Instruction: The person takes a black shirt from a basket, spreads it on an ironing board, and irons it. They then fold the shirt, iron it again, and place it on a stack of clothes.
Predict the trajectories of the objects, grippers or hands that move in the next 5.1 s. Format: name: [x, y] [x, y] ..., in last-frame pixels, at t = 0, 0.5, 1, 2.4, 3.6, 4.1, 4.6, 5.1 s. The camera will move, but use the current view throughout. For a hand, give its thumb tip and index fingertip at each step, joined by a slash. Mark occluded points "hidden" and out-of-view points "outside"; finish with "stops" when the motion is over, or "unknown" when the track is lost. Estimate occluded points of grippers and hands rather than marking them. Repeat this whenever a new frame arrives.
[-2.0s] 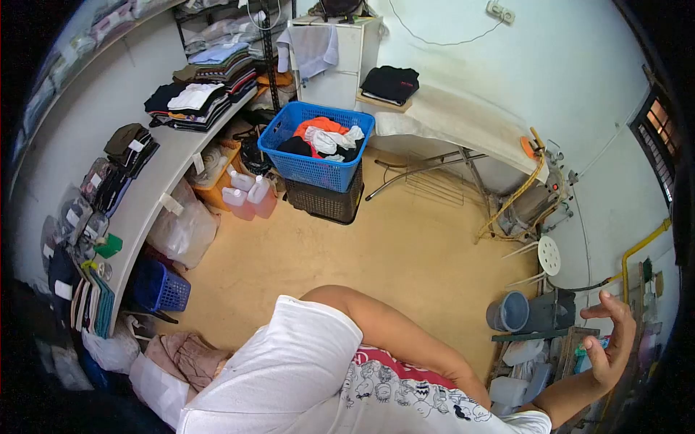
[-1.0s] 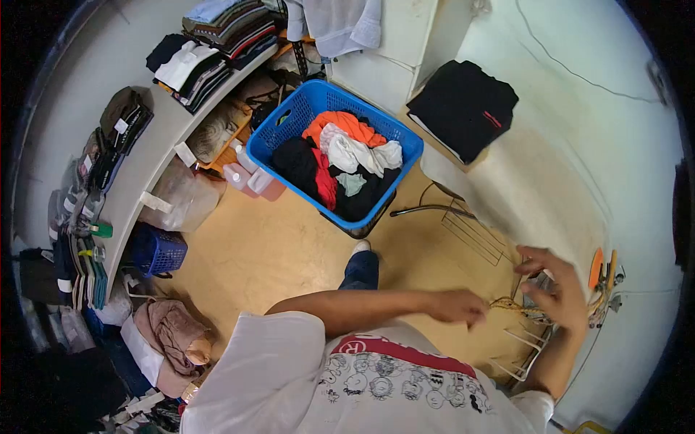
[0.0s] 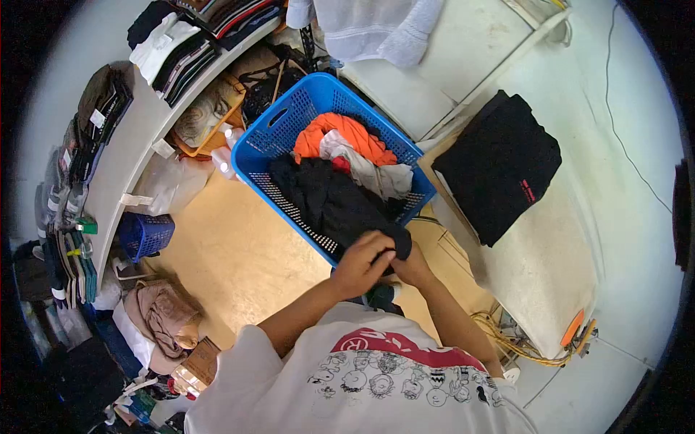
black T-shirt with pink and white logo: [339, 206] [576, 334] [574, 304] [636, 332] [574, 375] [586, 332] [594, 319] [563, 316]
left hand: [396, 258]/[394, 246] [484, 312]/[489, 297] [555, 270]/[554, 273] unknown
right hand: [383, 254]/[384, 234] [631, 314]/[635, 297] [555, 314]/[563, 303] unknown

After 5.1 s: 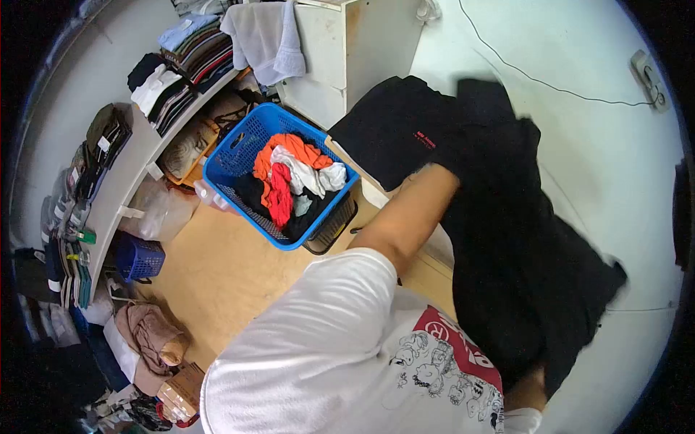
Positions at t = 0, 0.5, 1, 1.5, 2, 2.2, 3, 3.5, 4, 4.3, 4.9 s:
black T-shirt with pink and white logo: [516, 250] [497, 218] [521, 250] [528, 247] [526, 253] [530, 266] [522, 297] [618, 233] [584, 253] [587, 271] [583, 195]
left hand: [492, 167]/[493, 157] [402, 86]/[410, 76] [443, 47]/[439, 44] [452, 232]/[449, 220] [445, 280]/[455, 271] [455, 306]/[466, 302] [492, 309]/[506, 303] unknown
right hand: [454, 198]/[463, 184] [579, 343]/[578, 337] [627, 324]/[624, 316] [581, 296]/[591, 286] [585, 302]/[595, 295] [556, 307]/[565, 296] [556, 368]/[563, 361] unknown

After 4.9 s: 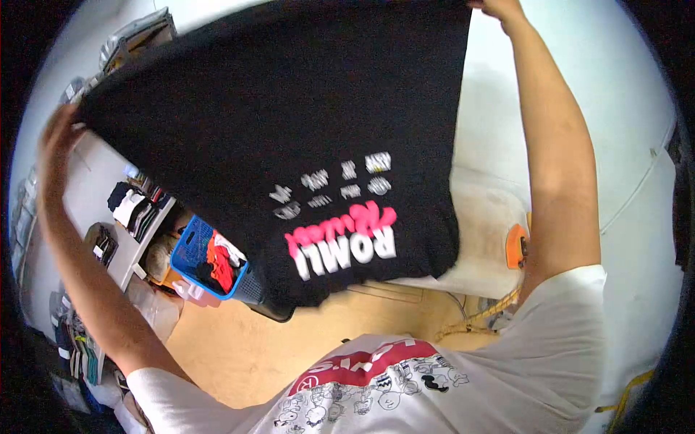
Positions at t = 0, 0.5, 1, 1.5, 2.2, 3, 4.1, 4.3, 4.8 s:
black T-shirt with pink and white logo: [320, 141] [420, 212] [405, 222] [390, 215] [409, 71] [395, 215] [371, 220] [362, 218] [385, 197]
orange steam iron: [518, 246] [518, 246] [518, 246] [518, 246] [518, 246] [518, 246] [485, 232] [407, 214] [344, 219]
left hand: [80, 114]/[85, 112] [504, 283]/[496, 283] [308, 254]/[309, 253] [295, 230]/[290, 234] [269, 29]/[271, 27] [289, 229]/[287, 232] [303, 209]/[304, 211] [299, 212]/[294, 215] [291, 224]/[290, 227]
right hand: outside [520, 120]/[515, 119] [488, 272]/[494, 268] [483, 261]/[488, 257] [558, 64]/[558, 56] [506, 261]/[502, 258] [491, 211]/[492, 219] [406, 197]/[410, 205] [343, 208]/[351, 206]

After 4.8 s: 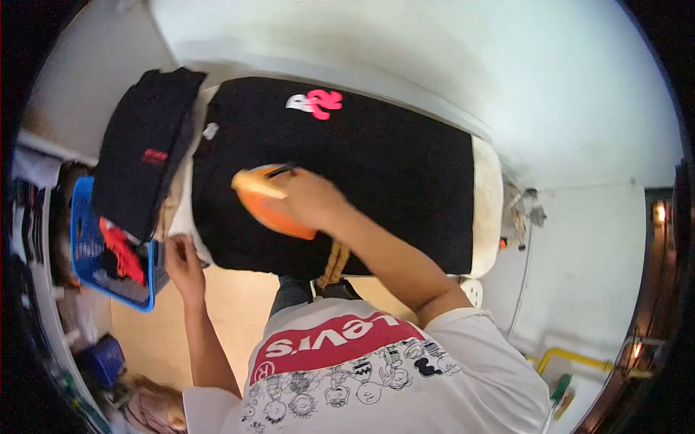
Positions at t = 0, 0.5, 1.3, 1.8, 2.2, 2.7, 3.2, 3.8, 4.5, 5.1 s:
black T-shirt with pink and white logo: [347, 168] [350, 187] [349, 190] [356, 190] [356, 207] [349, 200] [327, 196] [333, 202] [333, 202] [356, 202]
orange steam iron: [274, 200] [470, 200] [474, 242] [494, 232] [494, 232] [494, 232] [454, 224] [225, 152] [250, 238] [484, 225]
left hand: [191, 235]/[191, 238] [311, 277]/[308, 265] [211, 243]/[203, 244] [187, 221]/[187, 225] [196, 278]/[195, 283] [194, 240]/[185, 237] [190, 181]/[188, 177] [201, 223]/[199, 225] [191, 226]/[189, 225] [390, 111]/[389, 108]
right hand: [274, 197]/[284, 178] [484, 187]/[480, 197] [489, 233]/[488, 238] [464, 245]/[469, 246] [471, 283]/[476, 278] [505, 262]/[517, 261] [465, 212]/[468, 208] [209, 142]/[225, 128] [254, 266]/[258, 238] [496, 214]/[495, 223]

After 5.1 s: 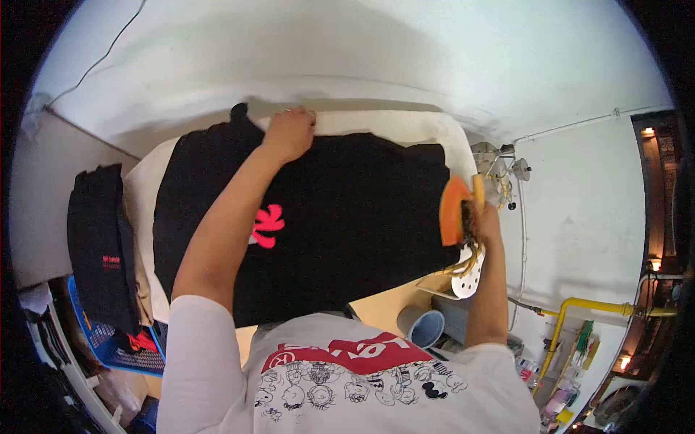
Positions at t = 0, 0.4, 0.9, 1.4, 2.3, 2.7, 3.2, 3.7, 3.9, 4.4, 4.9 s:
black T-shirt with pink and white logo: [315, 222] [296, 177] [350, 202] [323, 221] [302, 219] [300, 241] [280, 239] [280, 237] [293, 236] stops
orange steam iron: [458, 212] [392, 224] [450, 149] [306, 160] [470, 186] [470, 186] [470, 186] [470, 186] [470, 186] [467, 187] [210, 191]
left hand: [311, 125]/[310, 121] [440, 151]/[438, 141] [329, 130]/[316, 123] [257, 130]/[251, 129] [150, 239]/[143, 241] [168, 300]/[164, 302] [177, 156]/[171, 156] [183, 131]/[177, 129] [223, 143]/[210, 122] [232, 204]/[220, 181] [181, 291]/[179, 295]
right hand: [468, 197]/[471, 205] [377, 243]/[378, 228] [457, 137]/[460, 143] [314, 154]/[316, 140] [452, 227]/[461, 224] [465, 259]/[471, 256] [239, 174]/[242, 159] [261, 127]/[267, 118] [318, 129]/[322, 108] [473, 166]/[477, 166] [208, 169]/[224, 143]

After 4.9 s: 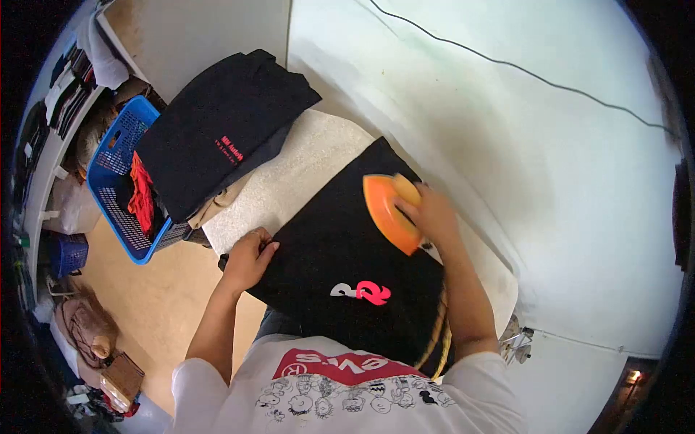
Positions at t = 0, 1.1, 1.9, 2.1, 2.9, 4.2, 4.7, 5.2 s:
black T-shirt with pink and white logo: [353, 271] [353, 271] [382, 292] [377, 288] [399, 232] [411, 238] [419, 248] [413, 245]
orange steam iron: [393, 212] [457, 222] [507, 338] [507, 338] [507, 338] [507, 338] [507, 338] [492, 346]
left hand: [274, 242]/[265, 241] [295, 226]/[290, 214] [281, 282]/[279, 270] [255, 296]/[257, 280] [384, 126]/[375, 90] [332, 297]/[321, 288] [316, 307]/[310, 302] [343, 195]/[335, 195]
right hand: [402, 195]/[419, 188] [467, 201]/[476, 203] [493, 343]/[508, 340] [454, 364]/[465, 362] [505, 284]/[520, 278] [416, 273]/[426, 255] [449, 325]/[461, 316] [506, 338]/[507, 334]

